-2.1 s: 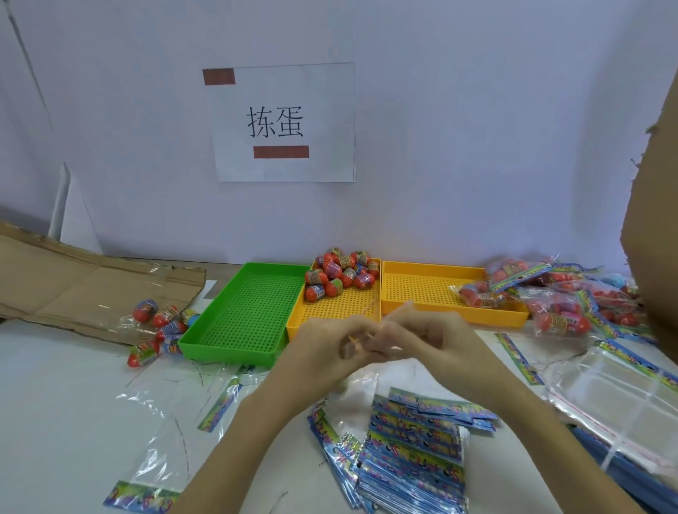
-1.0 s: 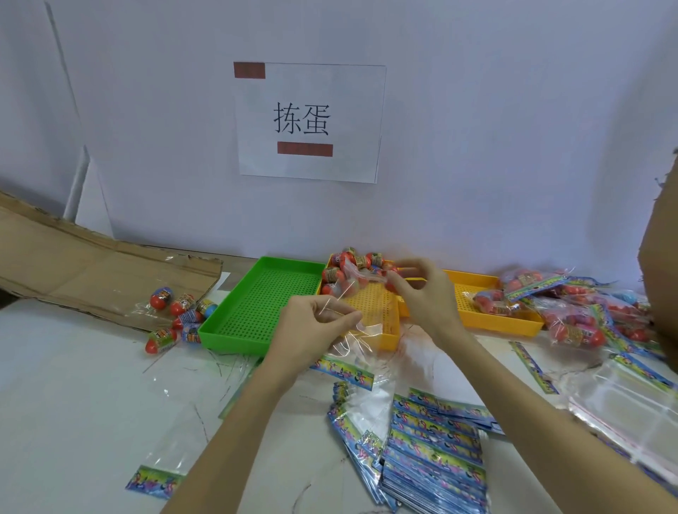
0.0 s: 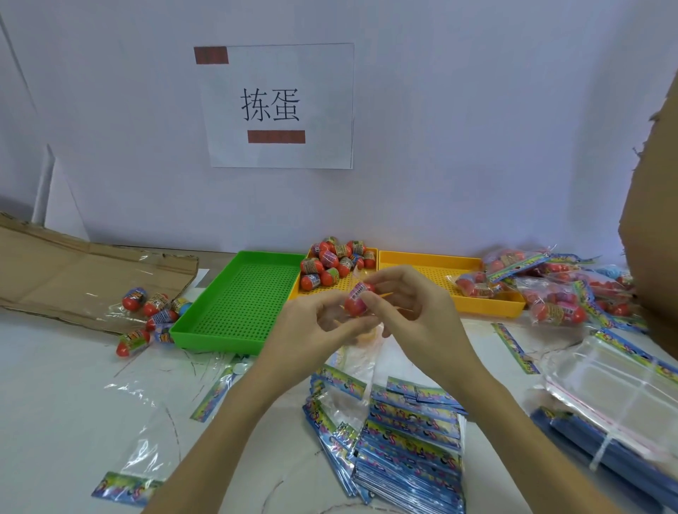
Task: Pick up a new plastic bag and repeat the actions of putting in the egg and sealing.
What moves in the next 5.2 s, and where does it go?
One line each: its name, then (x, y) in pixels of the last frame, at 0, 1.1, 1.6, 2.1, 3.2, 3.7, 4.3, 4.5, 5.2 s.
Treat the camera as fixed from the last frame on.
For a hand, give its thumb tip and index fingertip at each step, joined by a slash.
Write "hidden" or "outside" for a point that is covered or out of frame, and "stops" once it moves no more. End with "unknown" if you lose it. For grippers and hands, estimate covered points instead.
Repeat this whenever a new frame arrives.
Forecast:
clear plastic bag with colorful header: (350, 350) (323, 322) (294, 302) (314, 303) (356, 330) (355, 332) (357, 334) (357, 340) (346, 328)
red toy egg with pink wrapper: (358, 300) (297, 302) (288, 310) (303, 317) hidden hidden hidden hidden (333, 338)
red toy egg with green wrapper: hidden hidden hidden hidden (370, 289) (391, 269) (366, 299) (368, 311) (358, 339)
left hand: (375, 319)/(369, 313) (331, 286)/(322, 301) (282, 257)/(301, 278) (312, 288)/(318, 279) (362, 316)/(360, 285) (362, 311)/(364, 280) (367, 317)/(368, 279) (367, 316)/(370, 282) (356, 301)/(355, 287)
right hand: (365, 296)/(367, 285) (382, 290)/(366, 286) (346, 277)/(330, 262) (330, 279)/(335, 267) (380, 298)/(372, 277) (398, 279)/(398, 262) (379, 301)/(368, 284) (379, 296)/(360, 290) (371, 317)/(364, 300)

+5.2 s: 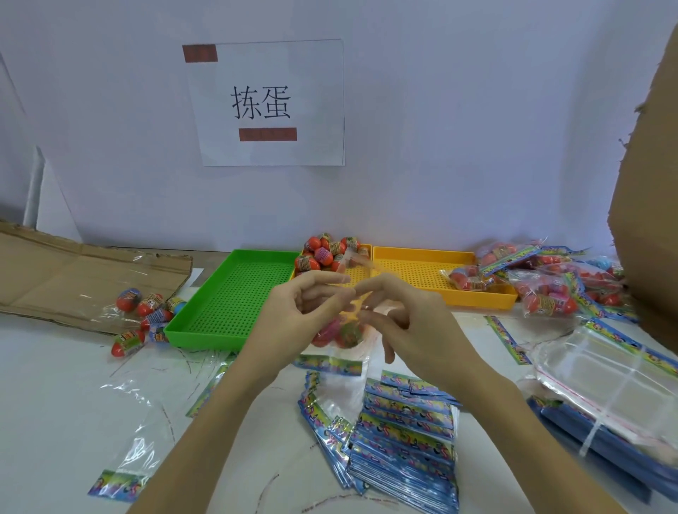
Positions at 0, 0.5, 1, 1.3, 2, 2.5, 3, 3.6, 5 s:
clear plastic bag with colorful header: (339, 323) (351, 326) (321, 298) (275, 281) (321, 304) (352, 323) (351, 320) (318, 312) (335, 306)
red toy egg with pink wrapper: (326, 333) (341, 327) (296, 311) (271, 303) (302, 324) hidden hidden hidden (320, 336)
red toy egg with green wrapper: (351, 334) (359, 329) (324, 312) (286, 287) (325, 317) (356, 339) (354, 334) (319, 328) (342, 335)
red toy egg with blue wrapper: hidden hidden hidden hidden (368, 257) (383, 261) (366, 277) (299, 295) (317, 301)
red toy egg with magenta wrapper: hidden hidden hidden hidden hidden (322, 258) (322, 258) (322, 258) (386, 267)
left hand: (349, 296)/(348, 282) (351, 310)/(354, 295) (329, 296)/(323, 282) (278, 266)/(267, 275) (328, 290)/(313, 278) (367, 314)/(351, 290) (365, 308)/(362, 282) (322, 288)/(310, 294) (346, 298)/(330, 286)
right hand: (363, 312)/(356, 295) (376, 299)/(363, 295) (386, 269)/(370, 266) (328, 279)/(305, 273) (367, 261)/(362, 244) (387, 273)/(391, 248) (367, 289)/(375, 259) (369, 289)/(353, 279) (390, 267)/(389, 253)

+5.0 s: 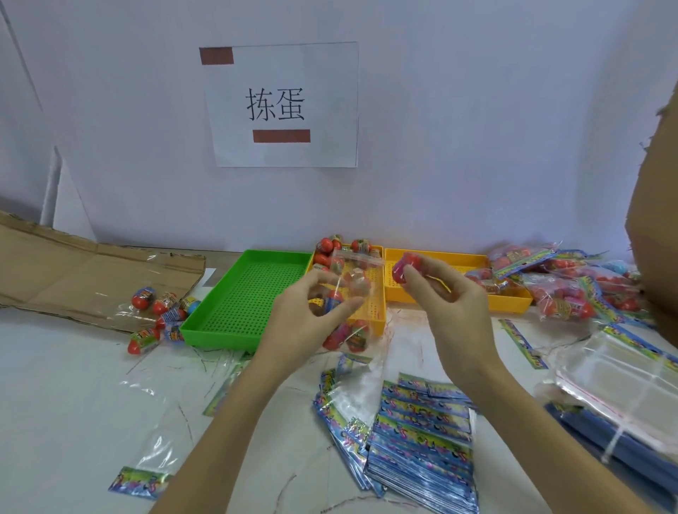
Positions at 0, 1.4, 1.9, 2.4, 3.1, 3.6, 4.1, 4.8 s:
clear plastic bag with colorful header: (351, 307) (367, 308) (367, 319) (369, 319) (384, 331) (382, 340) (397, 348) (392, 350)
red toy egg with pink wrapper: (336, 337) (355, 327) (353, 329) (352, 330) (378, 358) (371, 360) (390, 363) (384, 367)
red toy egg with green wrapper: (358, 336) (371, 334) (368, 334) (371, 338) (403, 359) (396, 367) (414, 371) (410, 370)
red toy egg with blue wrapper: (333, 302) (347, 302) (348, 301) (352, 303) (369, 331) (367, 339) (382, 344) (374, 346)
red toy egg with magenta wrapper: (406, 268) (414, 253) (388, 285) (382, 308) (395, 325) (393, 335) (409, 339) (402, 342)
left hand: (363, 299)/(346, 286) (369, 295)/(376, 262) (373, 299)/(377, 279) (370, 294)/(370, 288) (361, 289)/(363, 295) (369, 291)/(370, 294) (373, 303)/(384, 300) (359, 306)/(370, 304)
right hand: (408, 269)/(406, 254) (419, 262)/(425, 236) (394, 289)/(384, 270) (381, 306)/(386, 295) (403, 289)/(400, 275) (383, 293)/(381, 279) (391, 294)/(389, 280) (419, 282)/(421, 285)

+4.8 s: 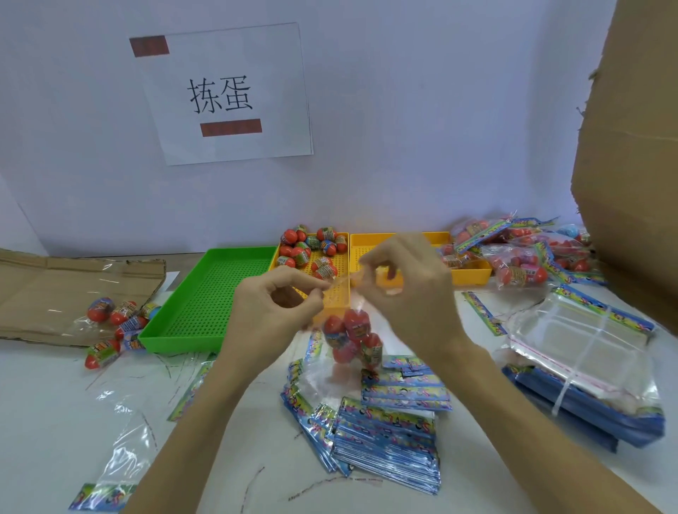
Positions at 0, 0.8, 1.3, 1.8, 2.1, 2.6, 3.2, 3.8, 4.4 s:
clear plastic bag with colorful header: (352, 334) (337, 319) (339, 320) (337, 322) (338, 321) (341, 327) (345, 332) (351, 329) (339, 311)
red toy egg with pink wrapper: (345, 351) (334, 339) (334, 342) (332, 342) (335, 339) (335, 343) (341, 351) (346, 345) (335, 326)
red toy egg with green wrapper: (371, 351) (355, 330) (357, 335) (355, 335) (356, 330) (358, 335) (366, 343) (370, 336) (354, 318)
red toy egg with blue wrapper: (335, 332) (322, 320) (323, 320) (322, 321) (324, 319) (321, 319) (329, 327) (332, 322) (324, 307)
red toy egg with magenta wrapper: (357, 324) (340, 307) (342, 309) (341, 310) (344, 306) (343, 309) (349, 315) (352, 310) (343, 296)
left hand: (317, 294)/(326, 290) (304, 281)/(313, 282) (321, 298)/(317, 283) (321, 299)/(316, 282) (321, 302)/(317, 283) (319, 297)/(316, 293) (313, 306)/(316, 298) (310, 307)/(318, 298) (314, 303)/(312, 291)
right hand: (372, 264)/(374, 266) (392, 279)/(391, 277) (397, 276)/(387, 261) (382, 283)/(374, 293) (372, 277)/(356, 282) (363, 289)/(360, 288) (367, 293)/(359, 290) (377, 291)/(365, 289) (360, 290)/(358, 283)

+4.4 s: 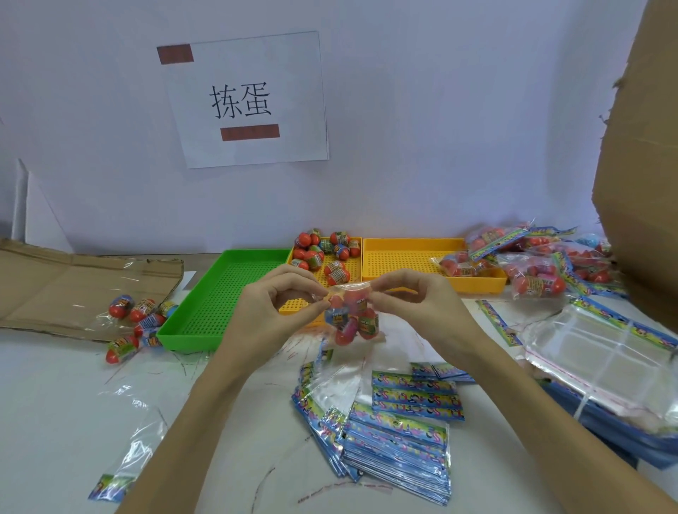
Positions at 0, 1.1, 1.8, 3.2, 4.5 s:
clear plastic bag with colorful header: (352, 316) (347, 314) (342, 323) (352, 270) (344, 308)
red toy egg with pink wrapper: (347, 331) (361, 320) (359, 335) (332, 265) (334, 327)
red toy egg with blue wrapper: (337, 312) (333, 322) (332, 346) (344, 284) hidden
red toy egg with magenta wrapper: (356, 301) hidden hidden (366, 276) hidden
left hand: (327, 307)/(326, 296) (320, 283)/(324, 280) (335, 287)/(338, 298) (342, 292)/(326, 254) (338, 286)/(338, 286)
right hand: (373, 295)/(370, 288) (377, 276)/(377, 280) (366, 284)/(366, 290) (388, 271)/(388, 283) (379, 264)/(363, 275)

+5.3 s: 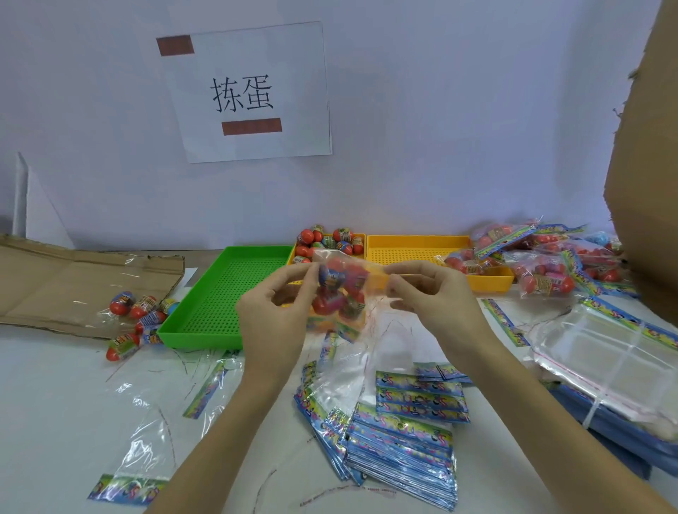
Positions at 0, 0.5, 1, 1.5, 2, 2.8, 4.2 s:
clear plastic bag with colorful header: (342, 294) (360, 292) (359, 296) (323, 285) (330, 288) (455, 243) (455, 243)
red toy egg with pink wrapper: (327, 302) (350, 299) (351, 309) (317, 288) (320, 291) hidden hidden
red toy egg with green wrapper: (352, 305) (350, 276) (349, 281) (313, 263) (320, 265) hidden hidden
red toy egg with blue wrapper: (332, 274) (379, 303) (378, 320) (346, 293) (350, 299) hidden hidden
red toy egg with magenta wrapper: (355, 277) (378, 278) (383, 293) (343, 269) (351, 275) hidden hidden
left hand: (315, 271)/(319, 268) (340, 274)/(321, 248) (325, 270)/(328, 291) (281, 254)/(291, 272) (290, 256)/(300, 271) (381, 317)/(384, 296) (377, 302)/(369, 284)
right hand: (393, 274)/(387, 274) (383, 279)/(372, 271) (394, 259)/(374, 280) (364, 305)/(357, 303) (364, 305)/(361, 312) (383, 271)/(360, 292) (438, 233)/(438, 291)

